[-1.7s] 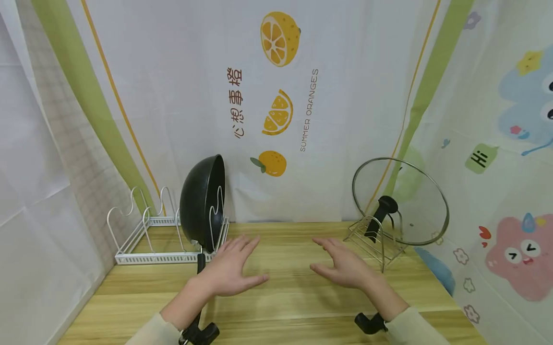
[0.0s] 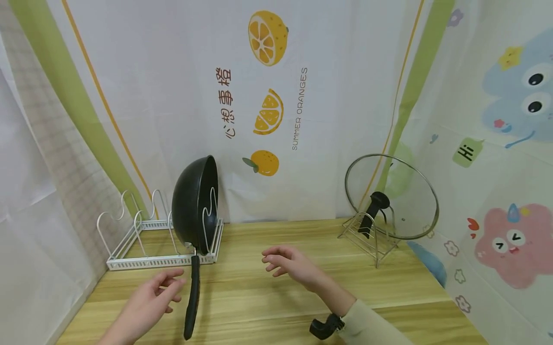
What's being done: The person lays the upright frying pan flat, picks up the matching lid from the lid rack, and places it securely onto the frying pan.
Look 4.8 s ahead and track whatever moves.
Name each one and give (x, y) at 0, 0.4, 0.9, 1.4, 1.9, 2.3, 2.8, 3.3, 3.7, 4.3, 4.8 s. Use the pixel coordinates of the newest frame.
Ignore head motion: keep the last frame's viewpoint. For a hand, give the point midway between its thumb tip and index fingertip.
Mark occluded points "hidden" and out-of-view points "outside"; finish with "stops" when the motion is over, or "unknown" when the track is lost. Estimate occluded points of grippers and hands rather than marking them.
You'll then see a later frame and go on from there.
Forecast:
left hand: (181, 275) (196, 295) (206, 299) (206, 302) (206, 304) (206, 303) (203, 303) stops
right hand: (260, 257) (244, 257) (226, 255) (205, 261) (184, 266) (176, 262) (179, 259) (179, 258) (183, 259) stops

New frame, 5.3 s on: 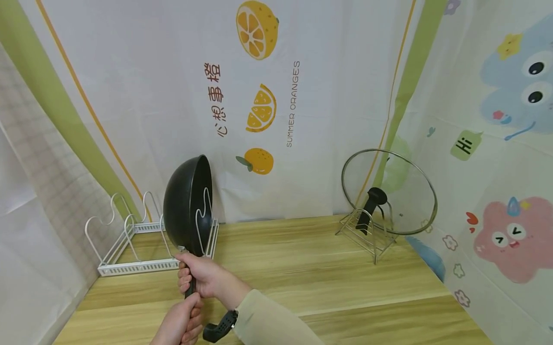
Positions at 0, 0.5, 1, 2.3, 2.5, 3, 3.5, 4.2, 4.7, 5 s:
black frying pan: (188, 207) (188, 207) (189, 207) (187, 203) (187, 201) (186, 198) (185, 193) (181, 188) (179, 184) (178, 181)
left hand: (193, 310) (192, 311) (192, 312) (189, 310) (189, 309) (188, 309) (186, 307) (184, 303) stops
right hand: (176, 263) (175, 263) (175, 263) (173, 260) (173, 259) (170, 257) (168, 254) (166, 251) (163, 250) (161, 248)

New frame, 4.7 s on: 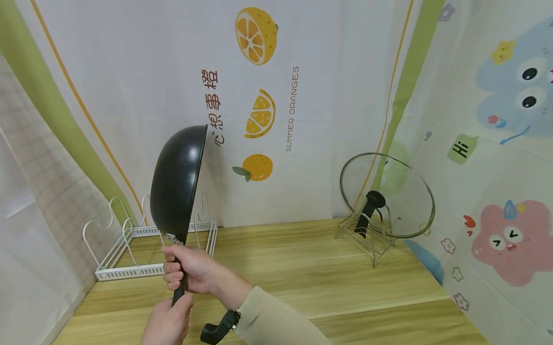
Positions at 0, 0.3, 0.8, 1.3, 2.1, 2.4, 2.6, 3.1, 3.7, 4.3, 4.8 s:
black frying pan: (178, 189) (177, 186) (173, 181) (171, 176) (181, 172) (187, 171) (192, 174) (201, 177) (214, 178) (227, 181) (237, 186)
left hand: (182, 309) (181, 309) (178, 309) (176, 309) (179, 310) (182, 309) (184, 310) (188, 315) (192, 318) (198, 317) (204, 317)
right hand: (162, 255) (160, 254) (156, 253) (154, 251) (160, 250) (165, 252) (169, 252) (176, 253) (186, 252) (196, 250) (205, 250)

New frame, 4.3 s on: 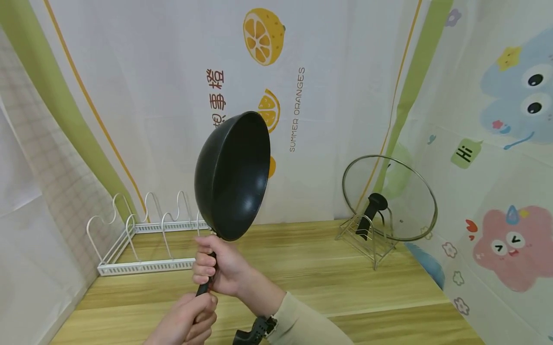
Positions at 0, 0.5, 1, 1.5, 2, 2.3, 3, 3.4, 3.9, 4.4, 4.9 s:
black frying pan: (232, 180) (241, 185) (249, 190) (256, 194) (261, 196) (265, 196) (271, 199) (272, 203) (274, 207) (276, 212) (278, 216)
left hand: (201, 315) (207, 314) (208, 314) (208, 311) (208, 309) (209, 308) (214, 306) (215, 306) (218, 306) (220, 306) (224, 306)
right hand: (200, 248) (209, 248) (216, 248) (220, 247) (224, 247) (228, 247) (233, 245) (235, 246) (238, 249) (240, 252) (243, 254)

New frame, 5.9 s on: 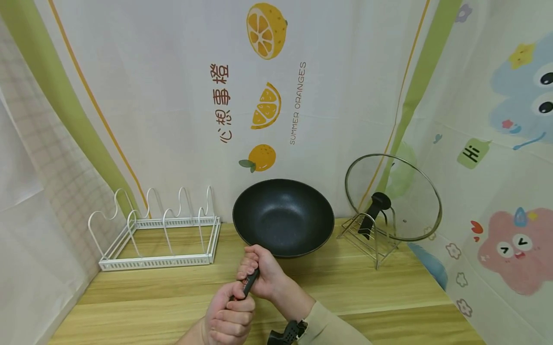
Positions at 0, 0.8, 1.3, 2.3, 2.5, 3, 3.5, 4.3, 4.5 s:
black frying pan: (283, 220) (283, 224) (282, 226) (282, 228) stops

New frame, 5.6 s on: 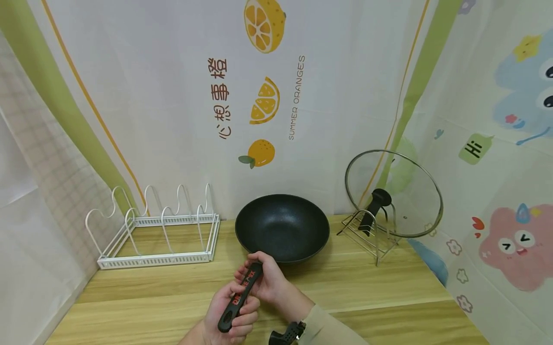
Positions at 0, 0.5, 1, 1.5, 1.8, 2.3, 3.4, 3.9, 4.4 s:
left hand: (237, 300) (242, 293) (228, 286) (236, 284) (242, 288) (243, 289) (242, 287) (238, 285) (233, 281)
right hand: (243, 260) (243, 263) (261, 280) (301, 261) (322, 233) (323, 220) stops

